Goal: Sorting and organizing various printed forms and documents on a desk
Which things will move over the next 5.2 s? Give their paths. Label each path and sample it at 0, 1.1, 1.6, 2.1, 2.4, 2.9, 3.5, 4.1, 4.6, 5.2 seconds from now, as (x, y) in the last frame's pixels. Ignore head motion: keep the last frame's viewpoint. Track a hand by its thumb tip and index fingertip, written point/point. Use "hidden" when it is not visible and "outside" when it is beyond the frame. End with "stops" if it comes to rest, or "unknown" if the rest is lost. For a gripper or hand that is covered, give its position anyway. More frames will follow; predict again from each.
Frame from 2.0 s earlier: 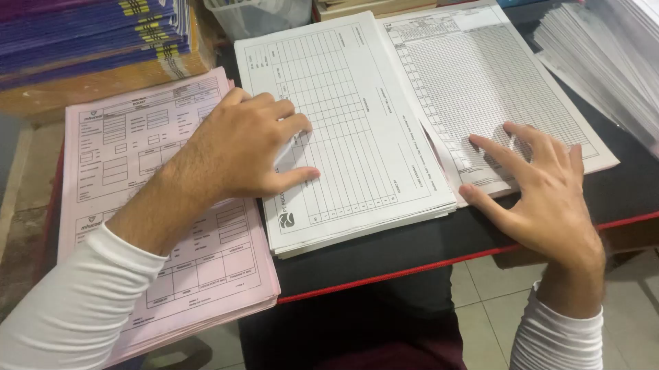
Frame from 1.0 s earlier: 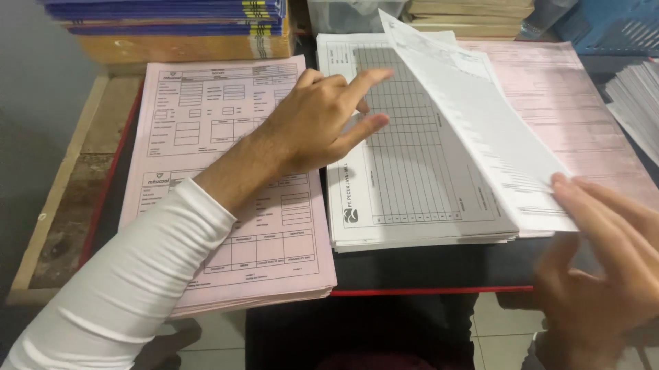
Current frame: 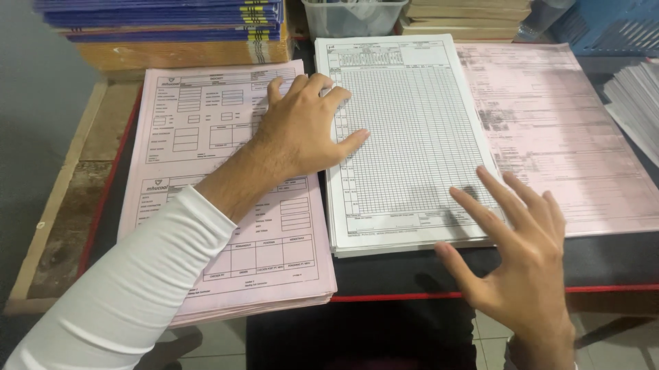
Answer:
smudged pink form: (546, 136) (546, 136) (576, 140) (562, 133) (396, 169) (217, 196) (187, 202) (213, 192) (185, 202) (211, 195)
left hand: (367, 135)/(348, 98) (361, 141)/(343, 96) (364, 136)/(343, 96) (374, 103)/(352, 73) (368, 79)/(340, 56) (201, 135)/(183, 77) (162, 120)/(135, 84) (168, 128)/(138, 92) (168, 128)/(145, 109) (199, 136)/(190, 114)
right hand: (437, 246)/(453, 196) (518, 217)/(523, 183) outside/(647, 182) (623, 249)/(606, 225) (408, 245)/(382, 255) (324, 266)/(306, 269) (320, 271)/(285, 265) (289, 312)/(262, 254) (260, 325)/(245, 276) (279, 311)/(256, 237)

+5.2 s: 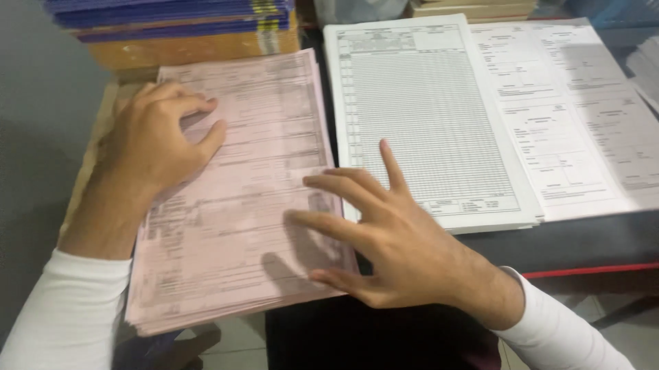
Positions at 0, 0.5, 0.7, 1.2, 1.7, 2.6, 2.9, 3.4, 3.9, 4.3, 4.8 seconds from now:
smudged pink form: (242, 180) (231, 168) stops
white four-panel form: (564, 113) (564, 113) (564, 113) (564, 113) (564, 113) (564, 113) (609, 105) (606, 100) (610, 104) stops
pink lined table form: hidden hidden hidden hidden hidden hidden (552, 137) (552, 137) (552, 137) (552, 137) (574, 180)
left hand: (224, 127)/(214, 106) (236, 114)/(202, 73) (355, 203)/(331, 137) (396, 241)/(366, 175) (401, 240)/(376, 191) (403, 165)/(388, 134) stops
right hand: (312, 284)/(288, 217) (493, 243)/(509, 170) (492, 242)/(514, 175) (518, 224)/(527, 178) (549, 207)/(551, 168) (554, 196)/(562, 161) (616, 187)/(627, 152) (553, 202)/(563, 179) (597, 176)/(613, 158) (595, 180)/(588, 166) (626, 169)/(606, 162)

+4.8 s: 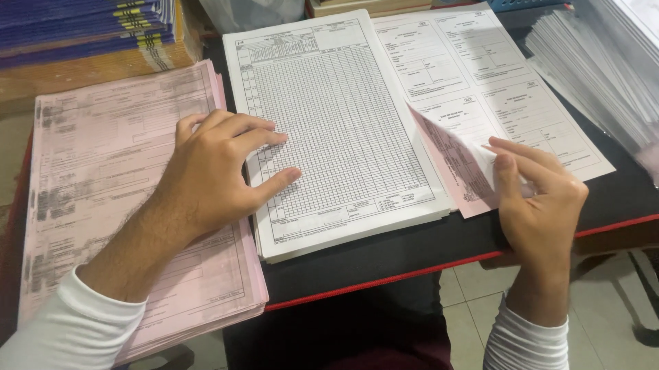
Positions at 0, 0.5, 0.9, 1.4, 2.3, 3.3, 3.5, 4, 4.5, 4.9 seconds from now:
white four-panel form: (480, 92) (476, 100) (475, 102) (476, 99) (427, 101) (313, 130) (312, 127) (313, 126) (311, 125) (308, 126)
pink lined table form: (458, 170) (462, 140) (465, 114) stops
left hand: (297, 178)/(283, 144) (297, 178)/(284, 144) (296, 183)/(282, 144) (295, 184)/(280, 146) (285, 175)/(268, 132) (281, 176)/(249, 109) (284, 186)/(257, 115) (279, 188)/(257, 128) (278, 191)/(246, 127) (283, 214)/(272, 135)
right hand: (501, 153)/(489, 147) (468, 164)/(475, 143) (472, 175)/(480, 147) (538, 178)/(526, 138) (478, 179)/(465, 188) (365, 254)/(374, 195) (365, 243)/(375, 193) (365, 240)/(371, 193) (366, 242)/(369, 194) (360, 230)/(365, 203)

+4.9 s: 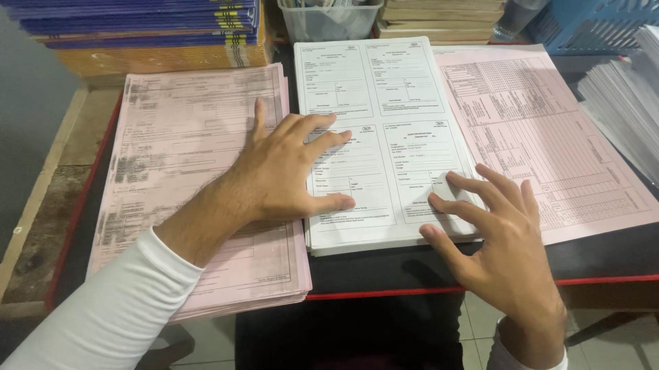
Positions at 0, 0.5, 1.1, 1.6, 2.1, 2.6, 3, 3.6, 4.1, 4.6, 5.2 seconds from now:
pink lined table form: (531, 138) (531, 138) (531, 138) (531, 138) (531, 138) (564, 127) (557, 126) (538, 149) (416, 164) (289, 189) (217, 214)
left hand: (351, 206)/(348, 134) (351, 224)/(349, 134) (349, 224)/(349, 135) (353, 224)/(352, 135) (351, 221)/(351, 133) (352, 219)/(353, 134) (353, 211)/(355, 135) (349, 182)/(345, 135) (331, 144)/(330, 104) (257, 135)/(257, 95) (175, 173)/(153, 136)
right hand: (423, 232)/(429, 208) (404, 234)/(381, 141) (390, 174)/(364, 94) (429, 294)/(432, 204) (546, 258)/(551, 203) (554, 225)/(555, 220) (572, 222)/(576, 219) (608, 215)/(605, 223) (414, 237)/(415, 261) (254, 312)/(264, 291) (282, 328)/(267, 283)

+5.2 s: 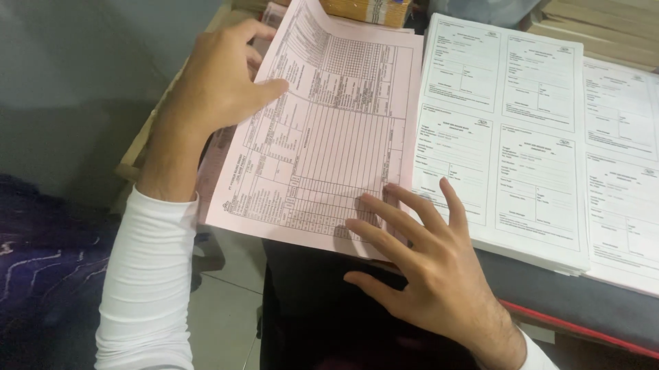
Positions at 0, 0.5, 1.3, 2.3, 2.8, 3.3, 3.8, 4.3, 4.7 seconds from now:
pink lined table form: (321, 139) (319, 133) (316, 121) (351, 101) stops
white four-panel form: (628, 164) (628, 164) (628, 164) (628, 164) (628, 164) outside outside outside outside
pink sectioned form: hidden hidden hidden hidden hidden hidden hidden (626, 134) (651, 107)
left hand: (287, 85)/(277, 39) (269, 124)/(262, 70) (249, 113)/(255, 67) (257, 113)/(263, 67) (250, 106)/(257, 60) (307, 182)/(302, 99) (509, 266)/(506, 200) (509, 255)/(502, 201) (507, 254)/(502, 202)
right hand: (346, 272)/(351, 225) (353, 263)/(365, 207) (357, 249)/(367, 213) (605, 225)/(641, 195) (607, 233)/(630, 197) outside (618, 216)/(631, 199) outside outside

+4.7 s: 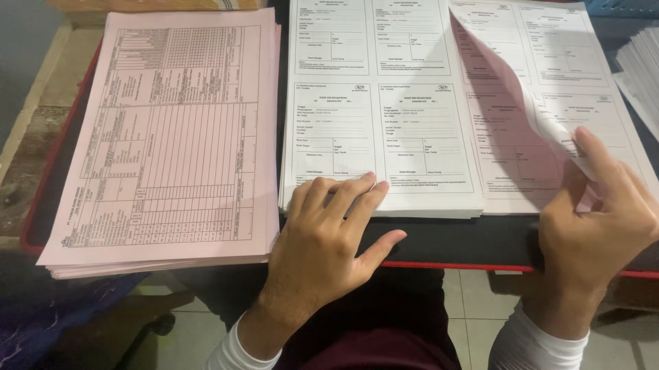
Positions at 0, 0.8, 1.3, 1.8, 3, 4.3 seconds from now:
white four-panel form: (551, 92) (545, 95) (535, 101) (542, 106) (368, 109) (366, 95)
pink sectioned form: (492, 67) (492, 153) (510, 134) (532, 111) stops
left hand: (403, 232)/(383, 186) (400, 233)/(382, 188) (399, 231)/(381, 188) (399, 235)/(384, 193) (306, 222)/(315, 216) (329, 224)/(313, 190)
right hand: (576, 158)/(584, 130) (555, 187)/(543, 160) (536, 187)/(510, 170) (538, 194)/(521, 179) (407, 235)/(413, 204) (505, 237)/(498, 199)

